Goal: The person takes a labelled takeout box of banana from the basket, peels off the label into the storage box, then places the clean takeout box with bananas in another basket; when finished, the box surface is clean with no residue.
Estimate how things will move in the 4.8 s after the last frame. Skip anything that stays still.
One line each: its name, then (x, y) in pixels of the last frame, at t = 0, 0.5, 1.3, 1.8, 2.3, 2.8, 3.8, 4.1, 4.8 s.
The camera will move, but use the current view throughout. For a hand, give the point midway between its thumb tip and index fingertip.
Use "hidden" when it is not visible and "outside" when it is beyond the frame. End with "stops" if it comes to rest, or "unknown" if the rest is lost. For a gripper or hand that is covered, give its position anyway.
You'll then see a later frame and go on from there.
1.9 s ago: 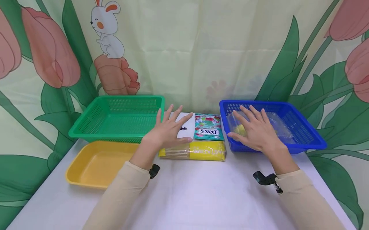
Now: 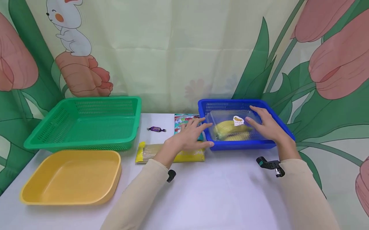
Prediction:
clear plastic takeout box of bananas: (234, 126) (234, 126) (234, 126) (236, 124) (238, 121) (242, 117) (215, 125) (196, 130) (176, 147)
white banana label sticker: (238, 121) (238, 121) (238, 121) (238, 119) (240, 117) (244, 110) (219, 115) (201, 118) (182, 136)
left hand: (216, 134) (215, 134) (213, 134) (213, 134) (213, 132) (207, 128) (173, 129) (166, 134) (145, 144)
right hand: (252, 112) (252, 114) (254, 117) (259, 114) (263, 111) (271, 104) (245, 109) (228, 112) (211, 132)

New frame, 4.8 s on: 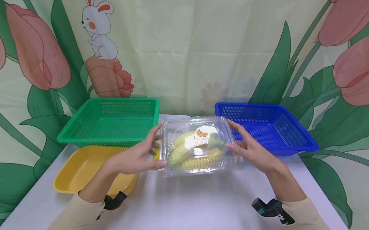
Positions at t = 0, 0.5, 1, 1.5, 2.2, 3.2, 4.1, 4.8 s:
clear plastic takeout box of bananas: (199, 145) (190, 162) (189, 172) (189, 174) (192, 176) stops
white banana label sticker: (201, 136) (194, 153) (194, 163) (195, 167) stops
left hand: (166, 142) (160, 155) (162, 164) (164, 167) (165, 174) (182, 175) (198, 177) (197, 178)
right hand: (230, 133) (223, 157) (226, 168) (226, 171) (217, 176) stops

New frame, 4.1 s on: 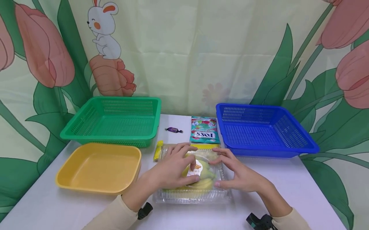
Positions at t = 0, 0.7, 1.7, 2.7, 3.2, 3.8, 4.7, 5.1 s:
white banana label sticker: (195, 168) (195, 168) (197, 166) (197, 165) (196, 164) (181, 157) (159, 147) (135, 144)
left hand: (197, 176) (197, 177) (198, 172) (196, 169) (195, 168) (187, 157) (155, 154) (133, 153)

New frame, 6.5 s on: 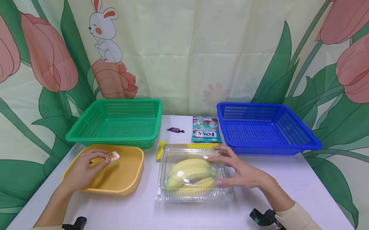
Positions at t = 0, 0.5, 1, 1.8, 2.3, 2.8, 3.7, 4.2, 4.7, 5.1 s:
white banana label sticker: (114, 156) (112, 159) (111, 159) (107, 161) stops
left hand: (110, 162) (110, 163) (110, 164) (110, 164) (110, 166) (109, 167) (109, 167) (117, 161) (128, 155) (142, 157)

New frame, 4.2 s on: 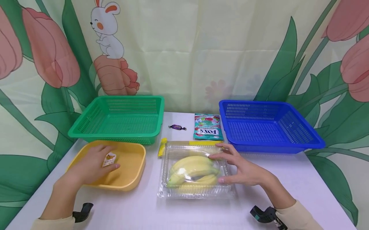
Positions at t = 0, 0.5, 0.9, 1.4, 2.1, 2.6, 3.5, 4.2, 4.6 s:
clear plastic takeout box of bananas: (194, 171) (194, 171) (194, 171) (194, 171) (194, 171) (194, 171) (194, 171) (192, 162) (183, 145)
left hand: (120, 158) (131, 152) (145, 154) (156, 159) (166, 168) (169, 171) (173, 173) (168, 162) (160, 151)
right hand: (217, 168) (217, 168) (217, 169) (219, 170) (221, 170) (222, 170) (223, 174) (223, 166) (213, 151)

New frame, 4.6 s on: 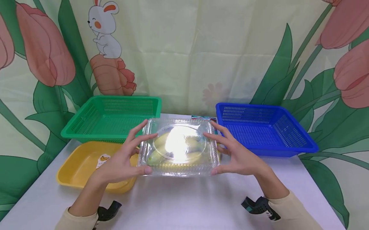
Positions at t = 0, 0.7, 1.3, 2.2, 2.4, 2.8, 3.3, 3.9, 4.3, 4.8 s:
clear plastic takeout box of bananas: (179, 147) (164, 131) (142, 117) (123, 110) (122, 111) (122, 116) (123, 119) (124, 121) stops
left hand: (156, 153) (141, 134) (119, 117) (105, 110) (105, 111) (105, 117) (105, 118) (108, 121) (109, 124) (110, 123)
right hand: (210, 153) (194, 134) (172, 118) (147, 109) (145, 110) (142, 116) (142, 119) (142, 123) stops

